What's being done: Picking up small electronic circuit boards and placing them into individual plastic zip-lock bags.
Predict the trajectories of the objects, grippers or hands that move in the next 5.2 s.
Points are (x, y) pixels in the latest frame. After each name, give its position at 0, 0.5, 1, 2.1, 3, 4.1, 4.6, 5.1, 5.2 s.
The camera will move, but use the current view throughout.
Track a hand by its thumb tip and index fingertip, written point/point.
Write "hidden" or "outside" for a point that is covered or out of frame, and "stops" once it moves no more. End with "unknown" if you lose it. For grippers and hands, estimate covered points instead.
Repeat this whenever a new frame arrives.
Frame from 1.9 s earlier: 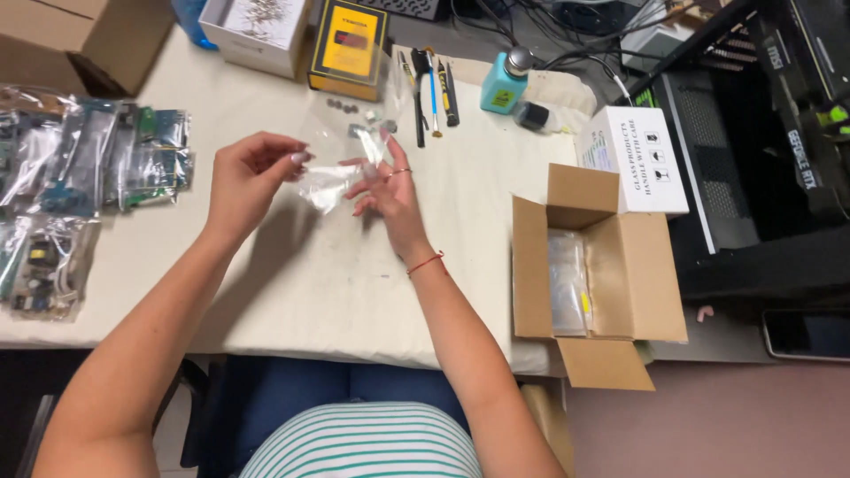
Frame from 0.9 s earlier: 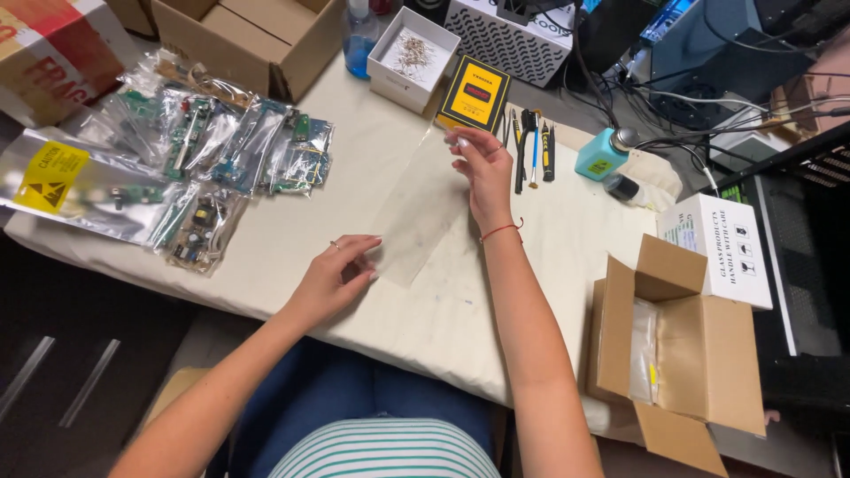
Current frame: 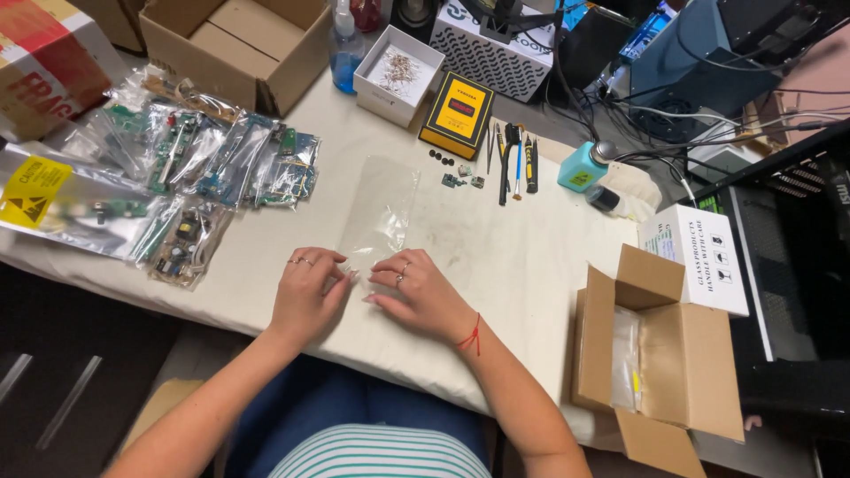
clear plastic bag: (382, 219) (365, 201) (359, 202) (372, 186) (398, 166) (390, 158) (381, 157) stops
small square green circuit board: (477, 182) (477, 182) (477, 182) (477, 182) (477, 182) (458, 169) hidden hidden hidden
left hand: (348, 275)/(338, 279) (348, 276)/(351, 272) (368, 281)/(359, 270) (350, 257)/(360, 247) (421, 221)/(427, 217) (404, 205)/(423, 190) (405, 209)/(423, 185) (397, 201)/(420, 174) (396, 199)/(419, 172)
right hand: (369, 298)/(368, 277) (380, 271)/(378, 267) (381, 277)/(374, 271) (393, 252)/(391, 237) (485, 205)/(487, 192) (445, 175)/(457, 164) (408, 192)/(412, 182) (412, 204)/(410, 193) (411, 204)/(408, 192)

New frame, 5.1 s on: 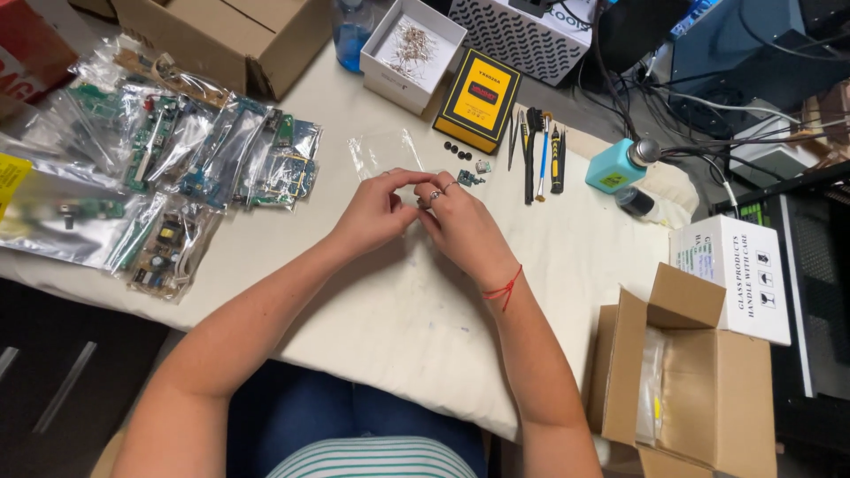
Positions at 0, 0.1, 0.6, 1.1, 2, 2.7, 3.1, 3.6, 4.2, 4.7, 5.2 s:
clear plastic bag: (388, 159) (389, 158) (396, 157) (483, 179) (516, 171) (519, 203) (520, 183) (473, 153) (468, 193) (443, 253) (434, 247)
small square green circuit board: hidden hidden hidden hidden (443, 224) (444, 250) (445, 265) (453, 228) (469, 231) (467, 242) (460, 224)
left hand: (407, 210)/(433, 179) (405, 208)/(433, 177) (402, 186)/(421, 166) (431, 210)/(435, 209) (439, 218)/(439, 217) (446, 257)/(444, 241) (451, 253)/(458, 252) (446, 223)/(459, 208) (445, 220)/(437, 217) (437, 231)/(430, 236) (443, 219)/(443, 205)
right hand: (423, 214)/(422, 202) (423, 214)/(419, 201) (430, 211)/(429, 210) (493, 184)/(494, 184) (563, 176)/(563, 181) (581, 179)/(579, 185) (630, 167)/(645, 152) (464, 238)/(474, 222) (493, 235)/(497, 236) (494, 247)/(495, 246) (484, 237)/(487, 235)

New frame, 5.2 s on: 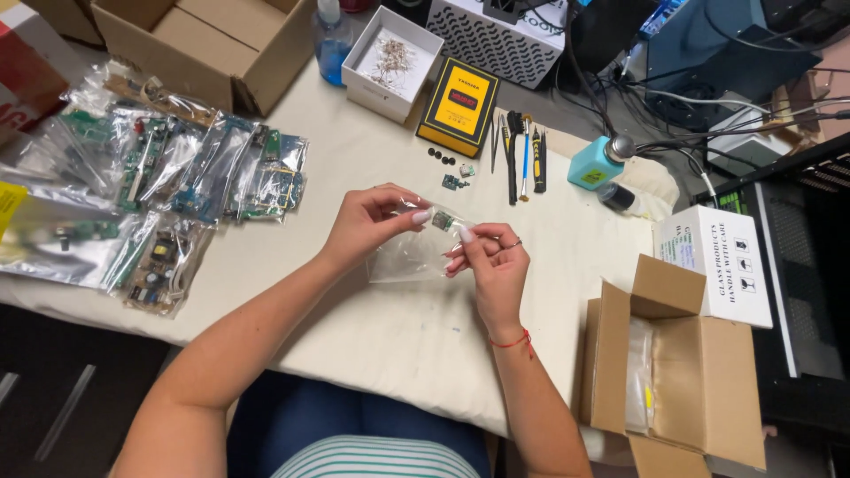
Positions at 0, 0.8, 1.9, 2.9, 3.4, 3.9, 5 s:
left hand: (426, 217)/(425, 203) (428, 222)/(429, 213) (426, 213)/(424, 204) (432, 237)/(433, 216) stops
right hand: (466, 232)/(469, 230) (461, 228)/(467, 226) (464, 227)/(467, 226) (455, 232)/(458, 227) (448, 237)/(447, 225) (445, 239)/(447, 231) (445, 237)/(443, 223)

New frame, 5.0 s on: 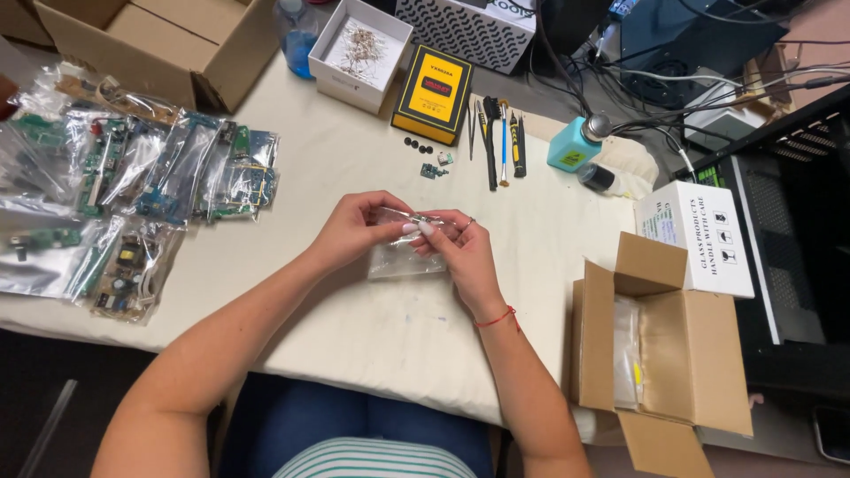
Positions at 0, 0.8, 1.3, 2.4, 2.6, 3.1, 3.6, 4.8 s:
left hand: (412, 229)/(413, 209) (405, 219)/(410, 206) (389, 210)/(407, 211) (403, 224)/(406, 209) (401, 220)/(407, 201) (381, 202)/(410, 203) (401, 222)/(400, 201) (396, 205)/(401, 203)
right hand: (421, 225)/(419, 211) (433, 223)/(428, 211) (444, 224)/(426, 224) (433, 226)/(432, 220) (440, 226)/(436, 217) (442, 224)/(427, 217) (426, 229)/(435, 211) (433, 225)/(432, 214)

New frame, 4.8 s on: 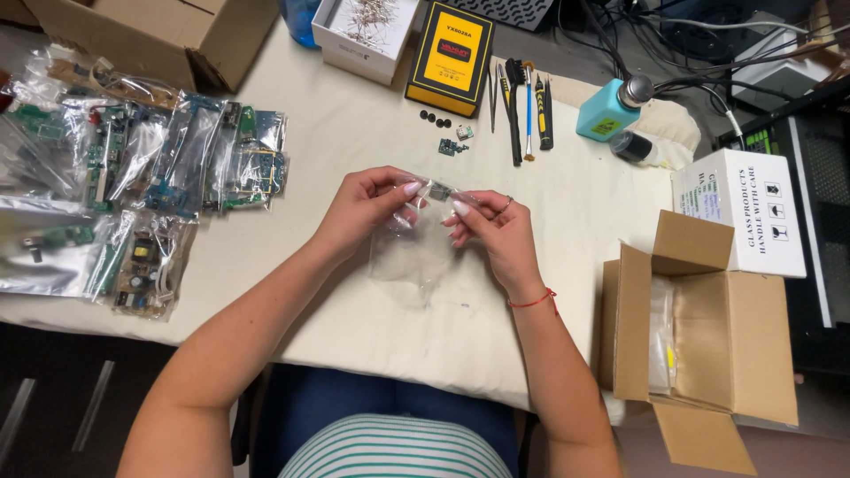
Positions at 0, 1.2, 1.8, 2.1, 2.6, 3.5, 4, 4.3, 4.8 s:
clear plastic bag: (416, 239) (425, 229) (427, 229) (421, 226) (432, 219) (430, 220) (435, 216) (431, 210) (434, 203)
left hand: (417, 187)/(423, 184) (424, 209)/(426, 179) (416, 202)/(425, 191) (407, 196)/(421, 195) (420, 206)/(424, 185) (407, 185)/(424, 186) (419, 195)/(418, 187) (417, 192)/(416, 176) (418, 187)/(415, 170)
right hand: (457, 207)/(455, 195) (451, 218)/(454, 199) (466, 212)/(454, 196) (471, 212)/(454, 200) (450, 214)/(450, 197) (474, 201)/(464, 195) (476, 202)/(462, 181) (473, 202)/(466, 169) (460, 204)/(457, 199)

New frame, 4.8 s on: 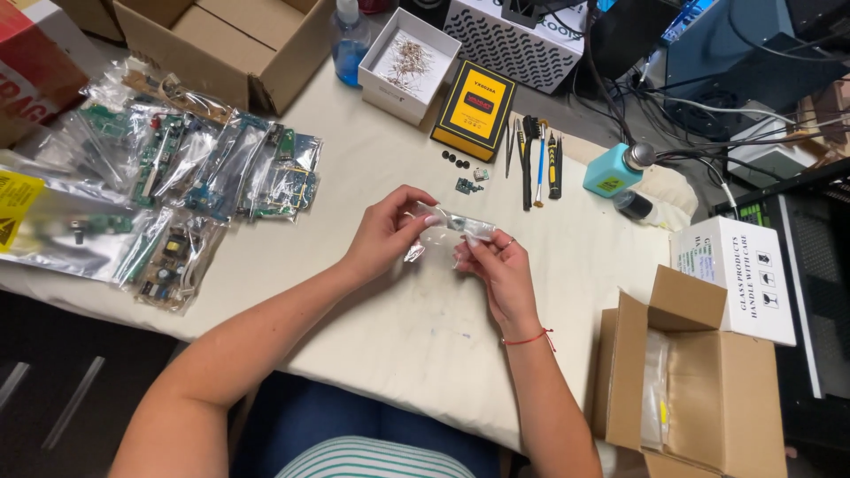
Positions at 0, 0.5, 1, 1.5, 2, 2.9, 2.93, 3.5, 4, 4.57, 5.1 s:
clear plastic bag: (445, 236) (443, 223) (442, 212) (449, 248) (446, 249) (457, 244) (457, 244) (455, 236) (458, 240) (456, 238) (455, 229)
small square green circuit board: (456, 223) (446, 205) (441, 195) (461, 234) (463, 234) (464, 235) (464, 235) (458, 233) (465, 227) stops
left hand: (432, 219)/(431, 204) (421, 202)/(418, 193) (413, 198)/(413, 197) (440, 229)/(437, 205) (444, 228)/(448, 219) (421, 218)/(443, 223) (419, 216)/(442, 223) (438, 234)/(439, 214) (436, 221)/(441, 209) (434, 218)/(441, 209) (430, 224)/(441, 215)
right hand: (469, 240)/(466, 235) (473, 236)/(471, 227) (467, 241)/(482, 229) (473, 236)/(470, 226) (472, 241)/(471, 228) (492, 243)/(479, 235) (491, 244)/(477, 235) (466, 245)/(476, 226) (483, 236)/(493, 230) (486, 235)/(487, 222) (493, 238)/(488, 224)

